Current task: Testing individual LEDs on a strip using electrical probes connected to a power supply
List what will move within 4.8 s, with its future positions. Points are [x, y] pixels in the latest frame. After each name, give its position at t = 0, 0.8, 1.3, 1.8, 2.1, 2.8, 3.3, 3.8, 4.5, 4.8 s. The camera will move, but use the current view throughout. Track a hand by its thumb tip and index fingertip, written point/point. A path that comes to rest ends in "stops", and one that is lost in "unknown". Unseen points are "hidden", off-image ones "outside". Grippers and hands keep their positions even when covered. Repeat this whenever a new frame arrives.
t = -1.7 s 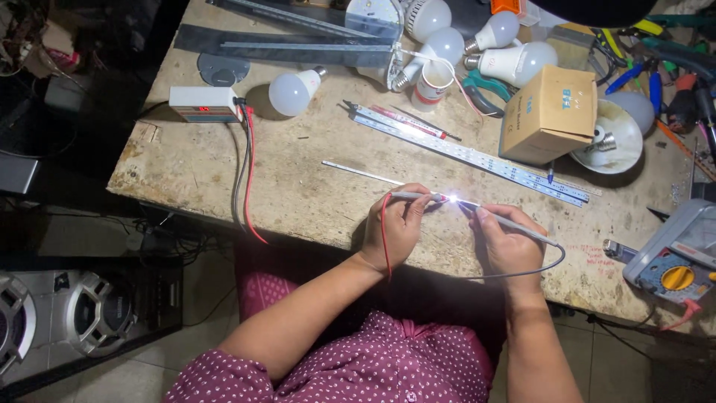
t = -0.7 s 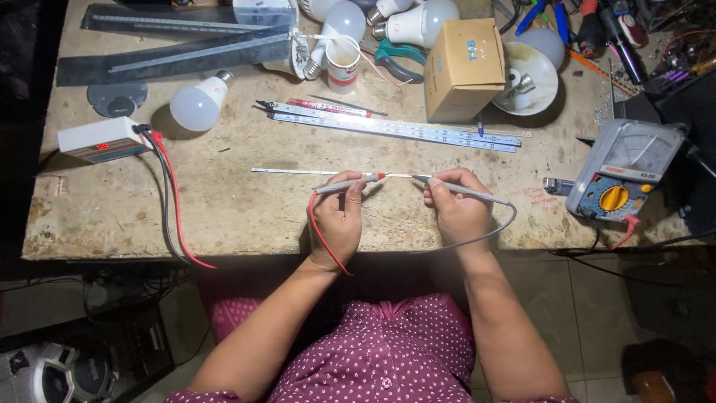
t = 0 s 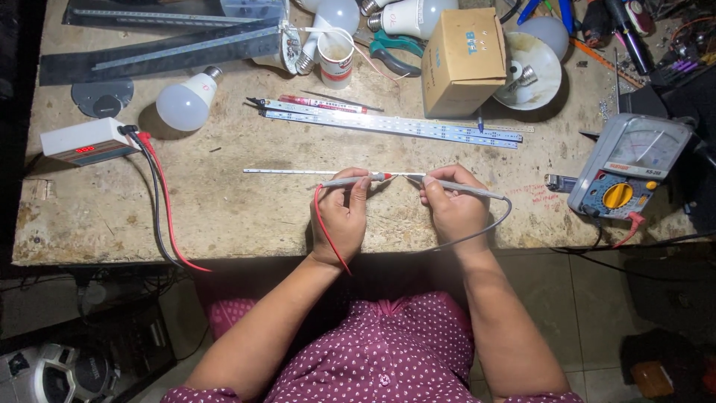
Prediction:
grey test probe with black tip and dark lead: [452, 186] [455, 183] [454, 184] [453, 184] [454, 185] [461, 185] stops
left hand: [368, 176]/[368, 175] [366, 180]/[367, 179] [367, 181]/[367, 183] [369, 179]/[369, 180] [370, 181]/[370, 180] [379, 177]/[379, 179] stops

